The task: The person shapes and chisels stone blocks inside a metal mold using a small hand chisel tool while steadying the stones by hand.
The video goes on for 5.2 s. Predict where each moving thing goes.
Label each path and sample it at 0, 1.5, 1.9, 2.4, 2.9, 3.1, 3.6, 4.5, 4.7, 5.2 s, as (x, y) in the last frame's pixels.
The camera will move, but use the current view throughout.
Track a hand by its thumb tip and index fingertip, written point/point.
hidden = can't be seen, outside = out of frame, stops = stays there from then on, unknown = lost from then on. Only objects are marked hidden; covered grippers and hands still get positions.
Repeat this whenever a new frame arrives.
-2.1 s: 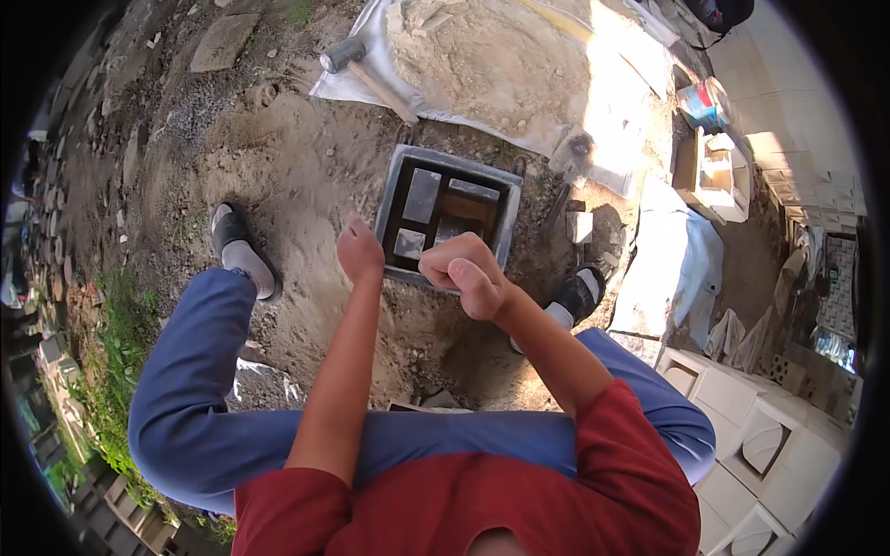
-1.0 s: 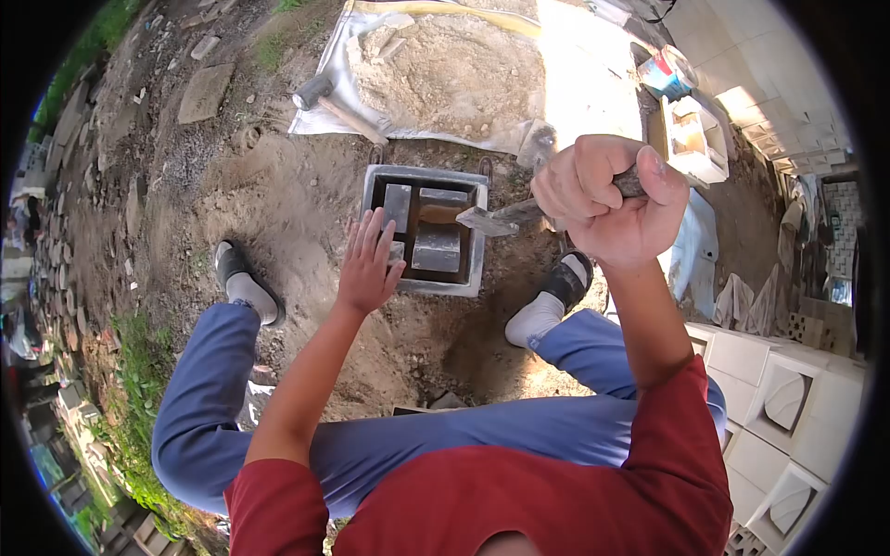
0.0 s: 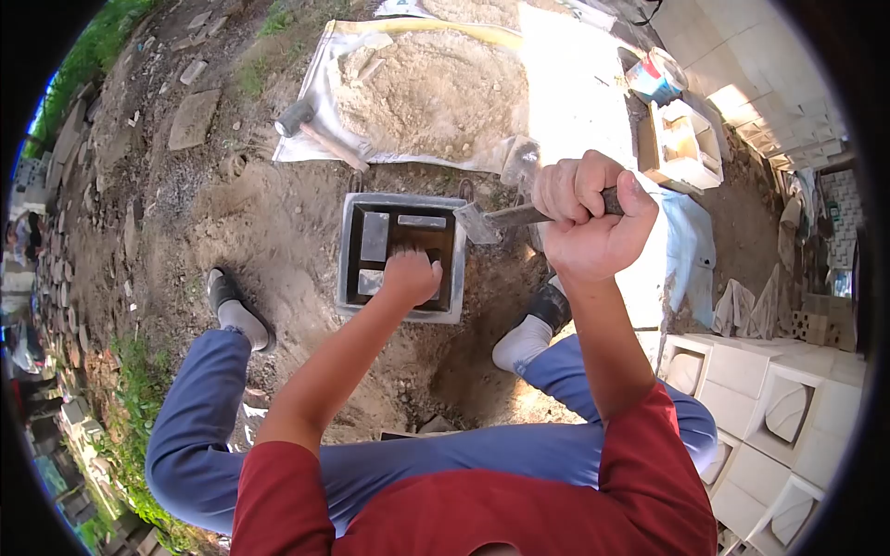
small metal hand chisel: (540, 213) hidden (442, 222) (462, 207) (467, 214) (474, 224) (471, 211) (467, 193) (466, 202) (464, 203)
left hand: (438, 265)/(419, 265) (404, 265)/(392, 222) (408, 263)/(393, 220) (406, 266)/(401, 219) (406, 271)/(400, 222) unknown
right hand: (635, 172)/(598, 212) (494, 165)/(488, 198) (468, 170)/(464, 209) (458, 166)/(453, 202) (458, 173)/(447, 207) (467, 181)/(455, 213) (455, 179)/(452, 211) (453, 163)/(451, 197) (453, 176)/(448, 204) (450, 173)/(445, 202)

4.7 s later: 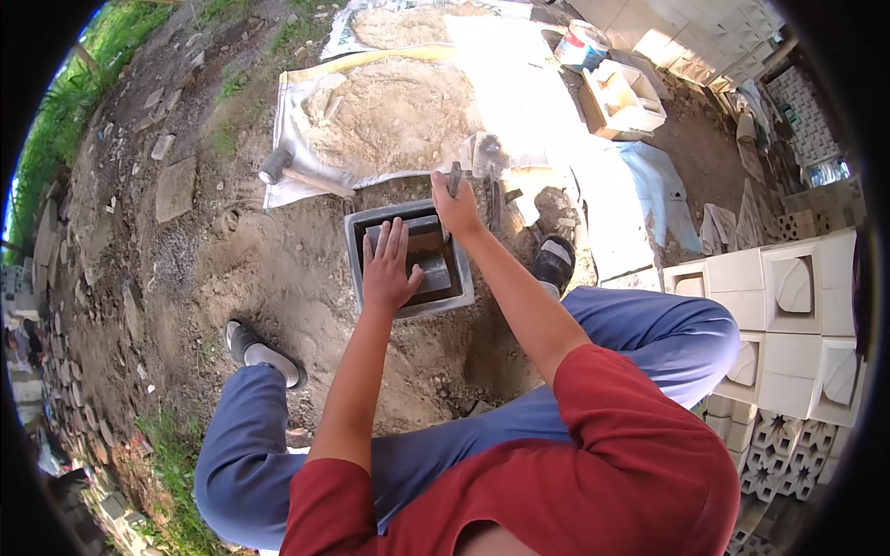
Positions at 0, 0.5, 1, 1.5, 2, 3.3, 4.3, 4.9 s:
small metal hand chisel: (452, 192) (451, 192) (462, 191) (460, 181) (458, 212) (458, 224) (473, 229) (474, 244)
right hand: (436, 172)/(437, 198) (433, 170)/(434, 197) (442, 159)/(439, 186) (444, 157)/(442, 185) (447, 184)/(445, 214) (443, 199)/(444, 224) (451, 205)/(450, 231) (454, 223)/(449, 246)

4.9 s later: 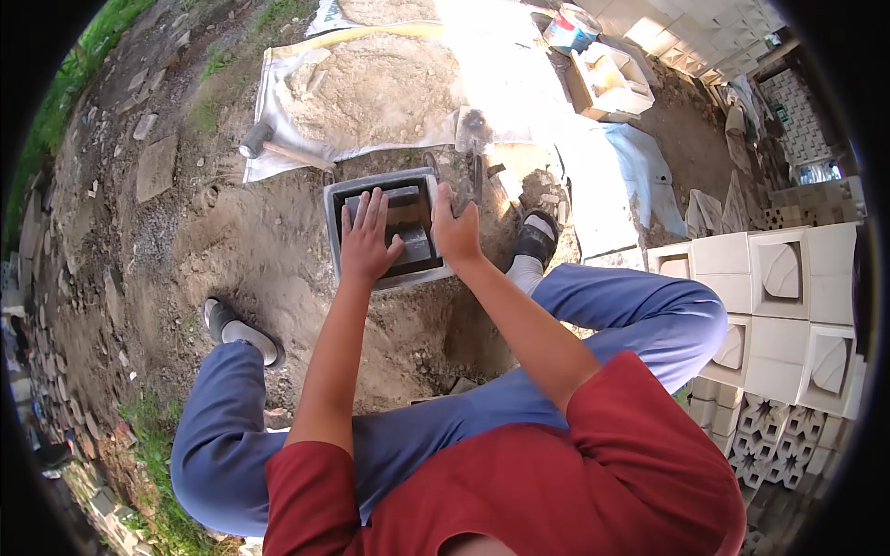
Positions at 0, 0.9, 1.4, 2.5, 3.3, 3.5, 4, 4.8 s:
small metal hand chisel: (455, 213) (454, 225) (451, 175) (438, 147) (440, 180) (447, 206) (457, 205) (443, 219)
right hand: (434, 191)/(430, 216) (443, 191)/(436, 221) (442, 146)/(431, 175) (423, 127)/(423, 156) (429, 158)/(427, 182) (432, 176)/(424, 198) (443, 182)/(432, 209) (426, 191)/(428, 219)

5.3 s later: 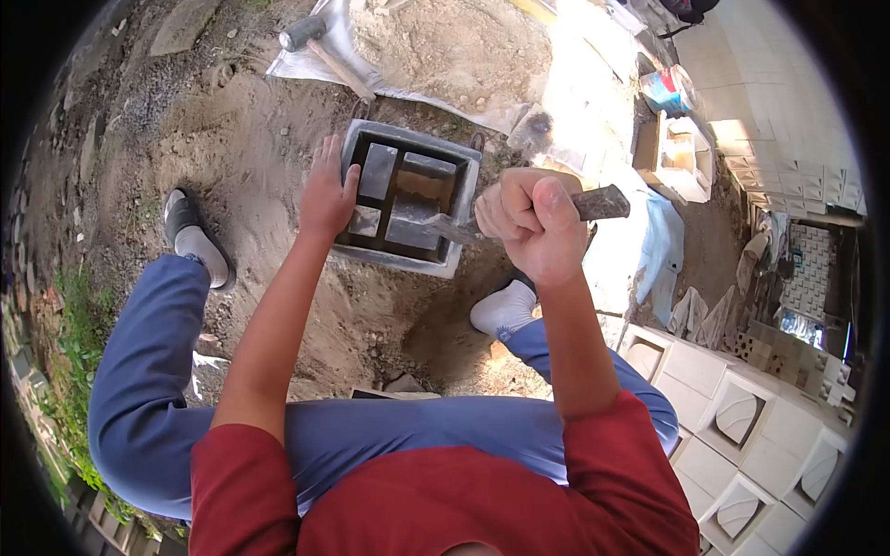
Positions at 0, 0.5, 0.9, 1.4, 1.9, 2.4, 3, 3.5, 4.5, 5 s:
small metal hand chisel: (526, 217) (459, 257) (457, 254) (451, 263) (444, 257) (407, 273) (417, 247) (398, 245) (356, 230) (370, 234)
left hand: (354, 166)/(338, 135) (347, 162)/(336, 147) (348, 163)/(337, 154) (346, 163)/(337, 155) (343, 161)/(334, 160) (344, 162)/(333, 163) (333, 159)/(328, 165) (329, 187)/(326, 187) (271, 215)/(299, 209) (271, 214)/(298, 209)
right hand: (539, 180)/(539, 228) (443, 265)/(470, 268) (437, 250)/(448, 263) (423, 257)/(441, 270) (412, 251)/(432, 264) (373, 267)/(398, 278) (380, 240)/(405, 257) (380, 254)/(407, 252) (331, 228)/(351, 243) (336, 227)/(361, 244)

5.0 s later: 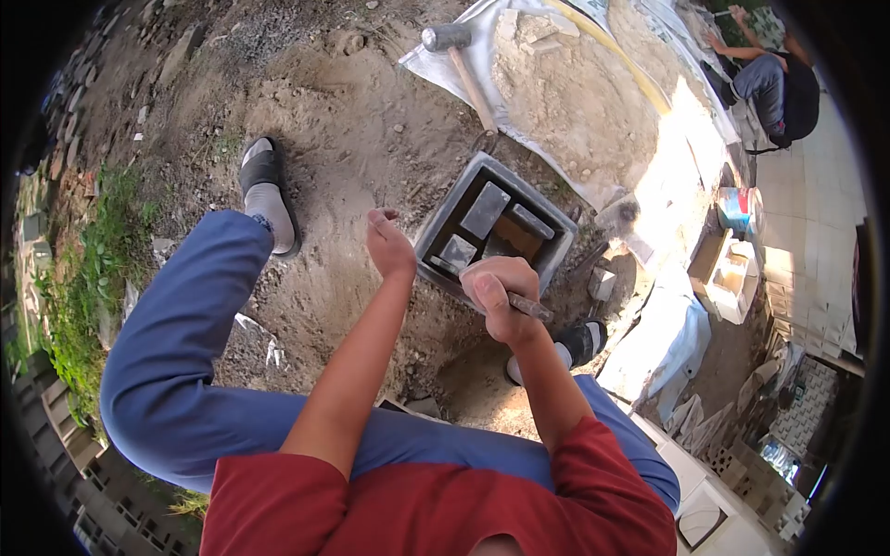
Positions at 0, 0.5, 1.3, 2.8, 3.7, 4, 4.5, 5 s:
small metal hand chisel: (498, 292) (526, 304) (514, 299) (539, 320) (543, 324) (523, 336) (512, 327) (505, 304)
left hand: (371, 211)/(395, 214) (382, 208)/(397, 217) (388, 208)/(399, 223) (409, 209)/(405, 219) (444, 205)/(421, 224) (431, 205)/(419, 229) (427, 200)/(419, 219) (414, 201)/(412, 222)
right hand: (472, 274)/(483, 295) (496, 286)/(505, 308) (493, 287)/(504, 306) (521, 305)/(529, 322) (524, 306)/(532, 324) (503, 318)/(513, 331) (490, 310)/(502, 324) (480, 286)/(493, 302)

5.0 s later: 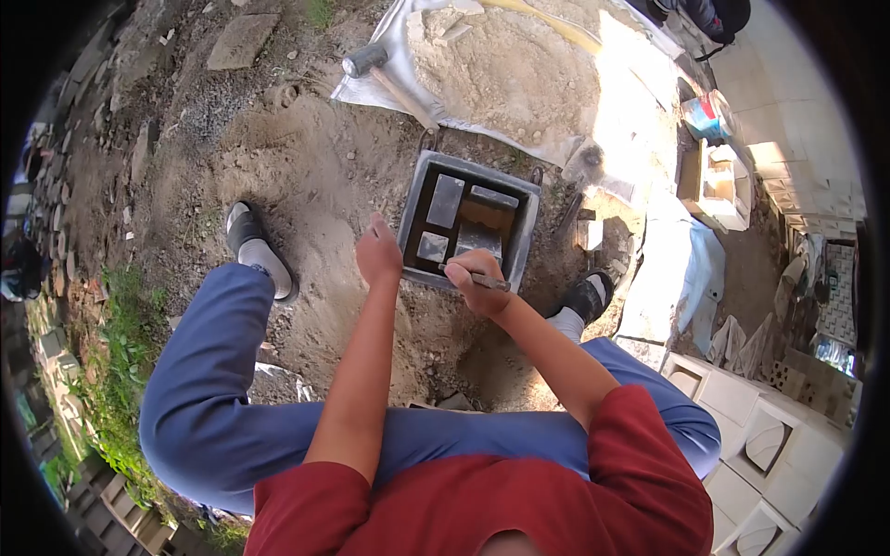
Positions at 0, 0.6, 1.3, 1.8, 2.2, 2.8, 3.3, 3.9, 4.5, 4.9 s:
small metal hand chisel: (476, 278) (455, 274) (435, 259) (433, 266) (431, 279) (476, 278) (498, 290) (500, 282) (460, 296) (479, 268)
left hand: (376, 215)/(384, 234) (352, 225)/(378, 237) (355, 220)/(391, 223) stops
right hand: (446, 268)/(465, 280) (426, 264)/(445, 277) (408, 252)/(425, 263) (404, 260)/(420, 274) (401, 270)/(416, 282) (441, 265)/(460, 277) (461, 278)/(479, 288) (468, 272)/(485, 286) (425, 284)/(445, 292) (446, 259)/(463, 272)

